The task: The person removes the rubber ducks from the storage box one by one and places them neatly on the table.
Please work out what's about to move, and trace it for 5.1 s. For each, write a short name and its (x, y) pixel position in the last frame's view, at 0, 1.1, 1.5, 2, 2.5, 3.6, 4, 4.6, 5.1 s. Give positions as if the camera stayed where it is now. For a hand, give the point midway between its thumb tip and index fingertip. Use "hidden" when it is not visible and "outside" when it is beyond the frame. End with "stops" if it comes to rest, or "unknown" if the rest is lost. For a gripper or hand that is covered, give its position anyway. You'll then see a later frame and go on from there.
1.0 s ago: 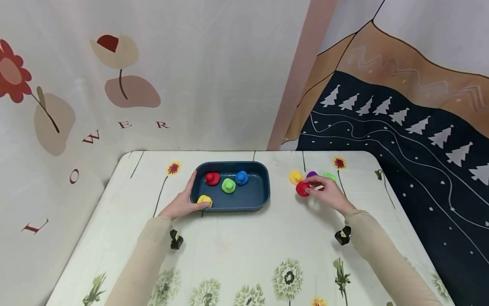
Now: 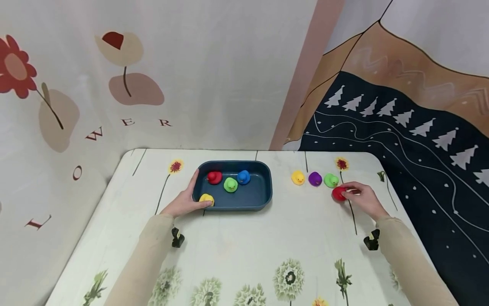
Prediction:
red rubber duck: (339, 194) (346, 179) stops
right hand: (336, 189) (345, 176) (345, 179) (347, 178) (345, 174) (307, 180) (293, 186) (273, 189) (257, 193)

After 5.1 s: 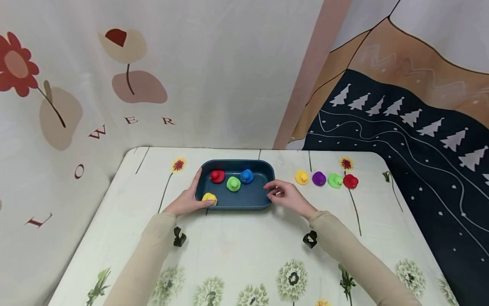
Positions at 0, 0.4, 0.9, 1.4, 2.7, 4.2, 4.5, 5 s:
blue rubber duck: (247, 176) (247, 176) (247, 176) (246, 176) (243, 178) (252, 177) (259, 176) (275, 176)
right hand: (261, 192) (253, 188) (244, 180) (240, 175) (235, 177) (246, 176) (254, 175) (270, 174)

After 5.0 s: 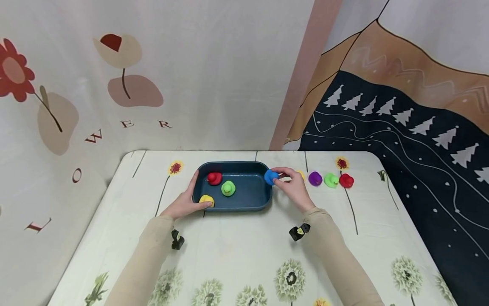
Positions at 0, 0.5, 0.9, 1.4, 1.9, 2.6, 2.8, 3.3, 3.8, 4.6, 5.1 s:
blue rubber duck: (270, 177) (284, 182) (291, 188) (297, 194) stops
right hand: (266, 175) (280, 179) (287, 186) (294, 191) (297, 192) (299, 189) (298, 187) (287, 188) (270, 188) (242, 185) (227, 191)

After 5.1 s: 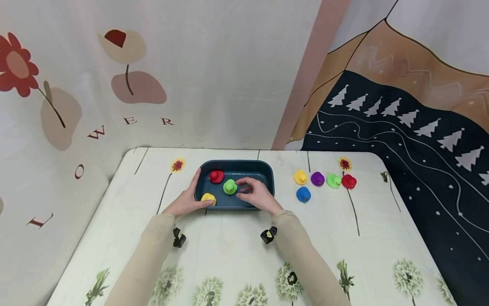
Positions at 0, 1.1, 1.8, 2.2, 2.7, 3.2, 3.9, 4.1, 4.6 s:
green rubber duck: (230, 187) (227, 188) (224, 195) (225, 193) (228, 189) (238, 189) (255, 187) (261, 186) (282, 187)
right hand: (229, 190) (219, 190) (218, 195) (218, 192) (222, 188) (233, 188) (251, 185) (257, 184) (278, 184)

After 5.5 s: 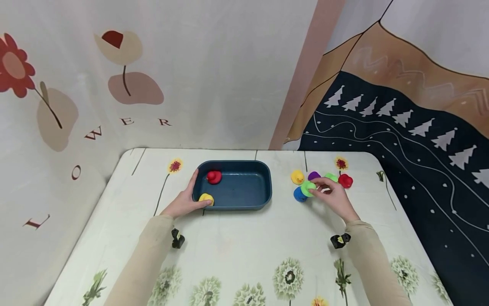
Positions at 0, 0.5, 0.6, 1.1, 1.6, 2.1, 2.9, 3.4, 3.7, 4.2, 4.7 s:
green rubber duck: (308, 189) (317, 193) stops
right hand: (304, 186) (315, 189) (315, 191) (316, 192) (316, 194) (316, 195) (305, 187) (285, 192) (273, 194) (257, 191) (237, 195)

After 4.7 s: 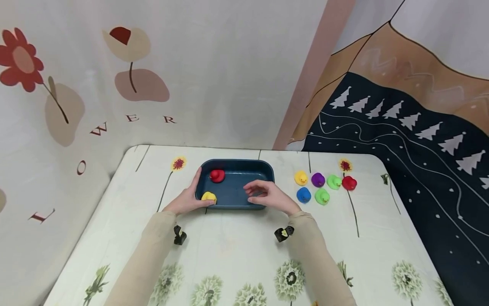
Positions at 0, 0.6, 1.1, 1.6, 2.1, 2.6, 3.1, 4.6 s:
yellow rubber duck: (209, 197) (209, 197) (209, 197) (208, 197) (209, 197) (212, 193) (222, 189) (269, 181)
right hand: (240, 195) (215, 197) (206, 196) (203, 198) (202, 198) (206, 193) (216, 187) (264, 180)

